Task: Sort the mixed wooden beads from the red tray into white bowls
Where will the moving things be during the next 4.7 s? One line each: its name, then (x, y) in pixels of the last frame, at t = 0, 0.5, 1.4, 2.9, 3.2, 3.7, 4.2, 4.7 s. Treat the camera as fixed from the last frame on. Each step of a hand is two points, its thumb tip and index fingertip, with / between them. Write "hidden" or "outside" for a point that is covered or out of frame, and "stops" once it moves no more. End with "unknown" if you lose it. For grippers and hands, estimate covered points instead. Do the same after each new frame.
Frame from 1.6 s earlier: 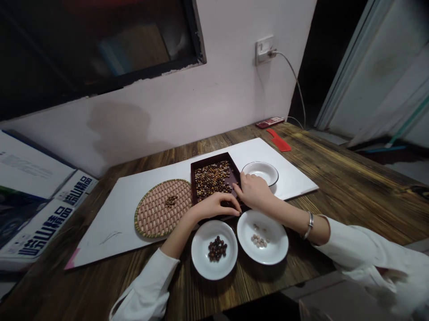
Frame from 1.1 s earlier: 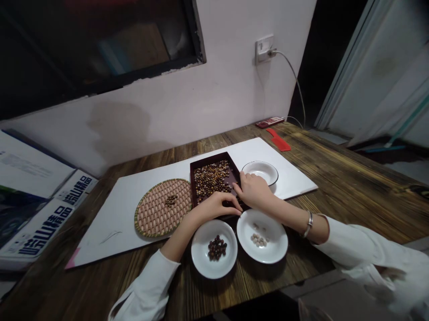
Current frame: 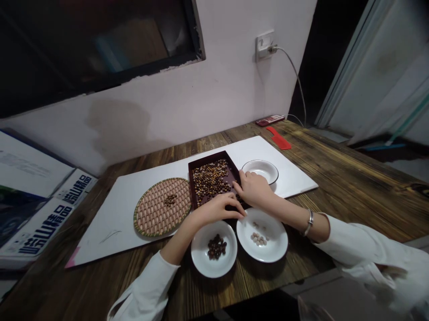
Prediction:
left hand: (245, 218)/(246, 217) (245, 219)/(248, 218) (245, 220)/(249, 218) (245, 220)/(252, 213) (244, 218)/(253, 210) (243, 213)/(252, 210) (242, 209)/(251, 209) (241, 213)/(249, 208)

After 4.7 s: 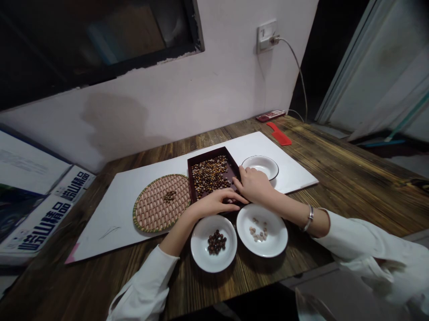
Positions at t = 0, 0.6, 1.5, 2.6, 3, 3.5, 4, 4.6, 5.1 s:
left hand: (241, 209)/(249, 204) (241, 209)/(239, 197) (240, 209)/(243, 200) (226, 200)/(232, 192) (228, 200)/(231, 195) (227, 198)/(229, 197) (231, 194)/(229, 196) (233, 196)/(233, 197) (233, 187)/(230, 188)

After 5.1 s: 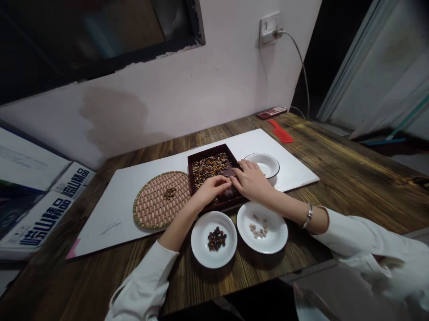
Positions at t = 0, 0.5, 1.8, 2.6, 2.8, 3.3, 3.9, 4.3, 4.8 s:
right hand: (231, 176)/(234, 172) (228, 179)/(226, 174) (227, 178)/(228, 181) (233, 177)/(232, 180) (236, 177)/(233, 181) (240, 174)/(236, 175) (246, 173)/(240, 172) (247, 174)/(243, 172) (248, 173)/(245, 174)

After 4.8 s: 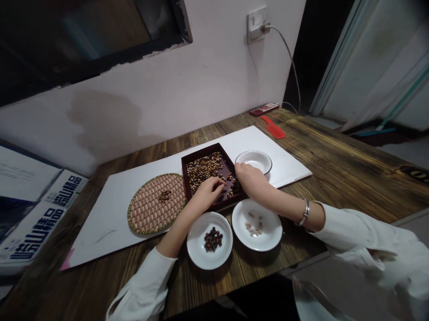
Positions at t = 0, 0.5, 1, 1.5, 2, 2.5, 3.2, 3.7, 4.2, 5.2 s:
left hand: (223, 185)/(226, 186) (224, 185)/(226, 186) (224, 185)/(226, 187) (224, 185)/(227, 187) (221, 194)/(225, 182) (221, 193)/(224, 184) (220, 192)/(224, 188) (222, 193)/(224, 193) (222, 190)/(224, 189) (227, 192)/(225, 192)

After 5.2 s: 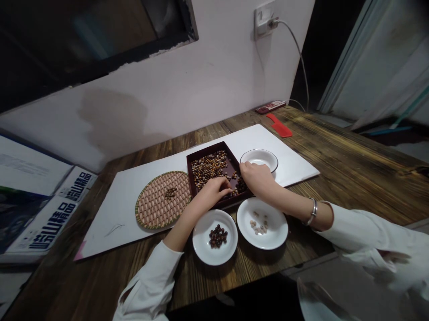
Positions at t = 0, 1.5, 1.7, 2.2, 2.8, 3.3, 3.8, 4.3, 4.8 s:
small pale bead: (233, 191) (241, 203) (241, 207) (242, 210) (242, 210) hidden hidden hidden hidden
left hand: (232, 190)/(230, 190) (241, 203)/(241, 203) (241, 208)/(243, 208) (242, 212)/(242, 209) (242, 213)/(243, 208) (242, 208)/(241, 207) (238, 190)/(237, 192) (226, 184)/(220, 175) (225, 184)/(217, 173)

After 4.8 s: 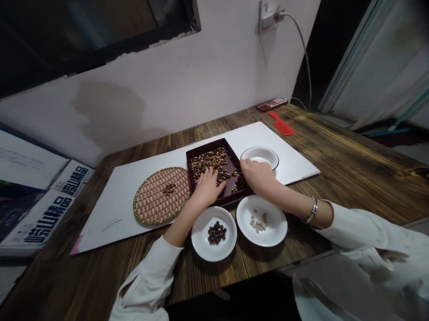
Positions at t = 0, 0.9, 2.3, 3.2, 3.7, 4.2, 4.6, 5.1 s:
left hand: (225, 181)/(217, 170) (225, 181)/(225, 172) (230, 184)/(231, 178) (214, 168)/(217, 163) (207, 173)/(210, 157) (202, 165)/(201, 155) (191, 165)/(187, 157) (182, 166)/(178, 163)

